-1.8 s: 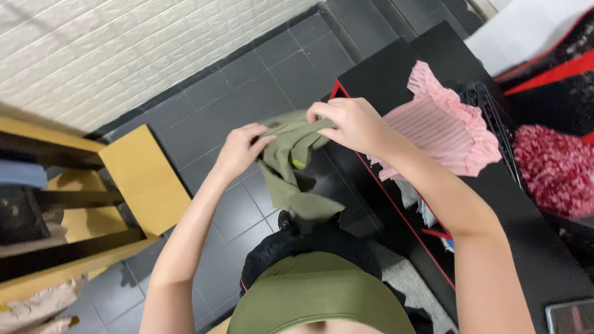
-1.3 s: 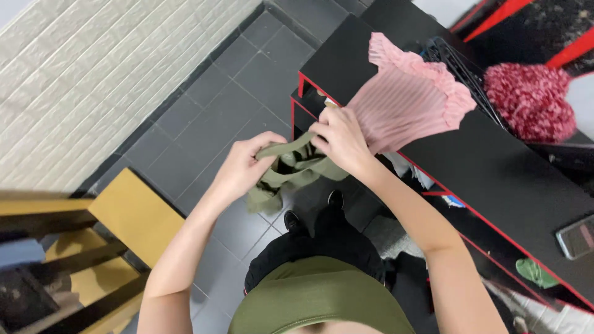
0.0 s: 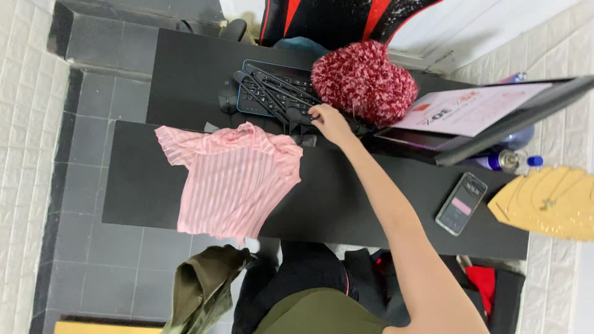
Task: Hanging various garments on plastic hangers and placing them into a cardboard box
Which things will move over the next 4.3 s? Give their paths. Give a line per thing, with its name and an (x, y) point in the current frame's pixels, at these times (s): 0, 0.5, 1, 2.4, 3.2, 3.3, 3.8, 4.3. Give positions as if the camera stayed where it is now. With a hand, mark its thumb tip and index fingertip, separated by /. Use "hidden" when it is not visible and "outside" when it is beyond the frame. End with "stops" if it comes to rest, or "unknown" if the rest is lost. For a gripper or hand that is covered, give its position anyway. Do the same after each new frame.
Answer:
olive green t-shirt: hidden hidden (210, 280) outside outside outside outside outside
black plastic hanger: (297, 104) (288, 105) (294, 96) outside outside outside outside outside
right hand: (313, 121)/(309, 113) (296, 129)/(282, 111) (294, 105)/(282, 81) outside outside outside outside outside

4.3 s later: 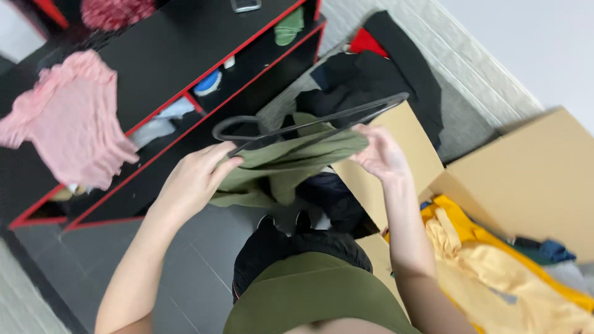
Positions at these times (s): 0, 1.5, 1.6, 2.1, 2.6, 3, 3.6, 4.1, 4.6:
olive green t-shirt: (283, 167) (297, 227) (301, 226) (328, 248) (348, 276) (401, 299) outside (559, 312) (534, 302)
black plastic hanger: (278, 135) (335, 228) (336, 230) (373, 282) (379, 298) (458, 305) outside outside outside
left hand: (237, 161)/(239, 151) (306, 209)/(317, 206) (310, 211)/(320, 204) (290, 180)/(300, 186) (331, 234)/(327, 229) (408, 227)/(408, 221) (487, 217)/(486, 194) (496, 280)/(504, 277) (421, 277)/(424, 280)
right hand: (368, 129)/(354, 125) (335, 236)/(350, 231) (340, 238)/(348, 237) (383, 294)/(388, 288) (388, 322)/(389, 315) outside outside outside outside

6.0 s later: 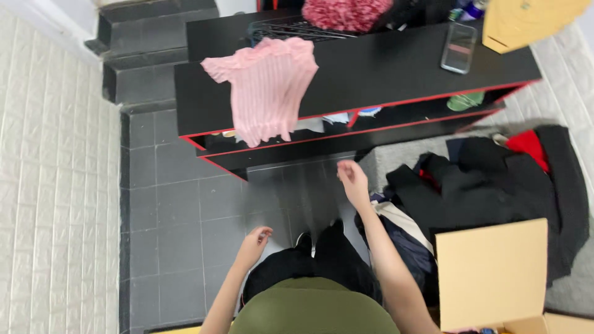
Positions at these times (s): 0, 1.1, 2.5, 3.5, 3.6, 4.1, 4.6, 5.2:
pink striped top: (266, 88) (266, 83) (260, 41) (249, 85) (253, 96) (291, 132) (383, 172) (441, 211)
black plastic hanger: hidden (289, 0) outside (324, 65) (336, 79) (458, 126) (543, 204) (555, 218)
left hand: (267, 236)/(273, 230) (266, 80)/(265, 67) (251, 30)/(258, 23) (224, 59)/(231, 61) (240, 65)/(247, 70) (319, 123)/(315, 125) (401, 170)/(401, 166) (472, 222)/(460, 214)
right hand: (340, 169)/(340, 164) (272, 60)/(270, 59) (273, 6)/outside (311, 87)/(320, 58) (318, 95)/(331, 73) (444, 119)/(469, 126) (538, 191)/(555, 204) (538, 207)/(556, 217)

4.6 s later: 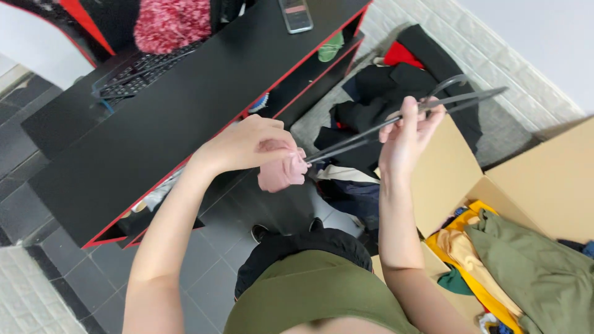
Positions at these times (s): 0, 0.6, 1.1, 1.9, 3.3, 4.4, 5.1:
pink striped top: (281, 167) (352, 166) (357, 167) (337, 176) (337, 177) (342, 161) (354, 213)
black plastic hanger: (418, 109) (434, 113) (406, 136) (365, 151) (342, 162) (387, 155) (352, 196)
left hand: (293, 157)/(292, 153) (377, 160)/(366, 158) (366, 155)/(352, 151) (348, 165)/(346, 162) (307, 177)/(310, 175) (268, 150)/(267, 134) (308, 186)/(311, 180)
right hand: (408, 102)/(425, 105) (418, 112)/(435, 111) (395, 132)/(400, 133) (337, 161)/(328, 163) (383, 149)/(388, 142) (406, 164)/(404, 158) (421, 250)/(418, 239)

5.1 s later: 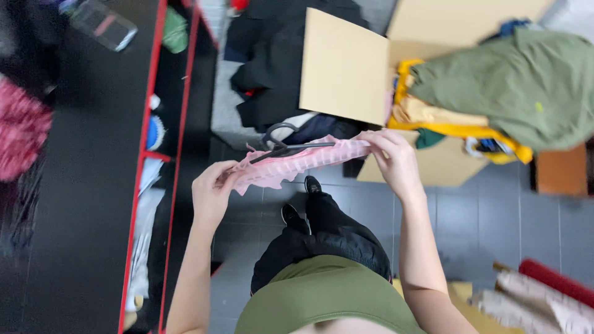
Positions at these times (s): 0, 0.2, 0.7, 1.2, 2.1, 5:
pink striped top: (295, 162) (325, 169) (400, 197) (504, 201) outside outside
black plastic hanger: (283, 150) (309, 153) (408, 190) (517, 196) outside outside
left hand: (243, 173)/(241, 166) (262, 167)/(264, 159) (350, 182)/(359, 182) (481, 173)/(482, 173) outside outside
right hand: (368, 146)/(358, 139) (392, 173)/(393, 159) (436, 214)/(444, 199) (542, 229)/(539, 222) outside outside

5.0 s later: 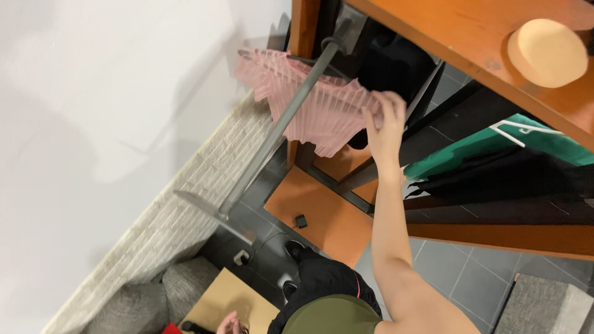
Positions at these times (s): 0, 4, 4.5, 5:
pink striped top: (311, 104) (182, 219) stops
small black speaker: (301, 221) (163, 283) (166, 284) (160, 289)
right hand: (366, 107)/(371, 94) (175, 280)/(154, 282) (175, 285)/(158, 276) (170, 292)/(153, 277)

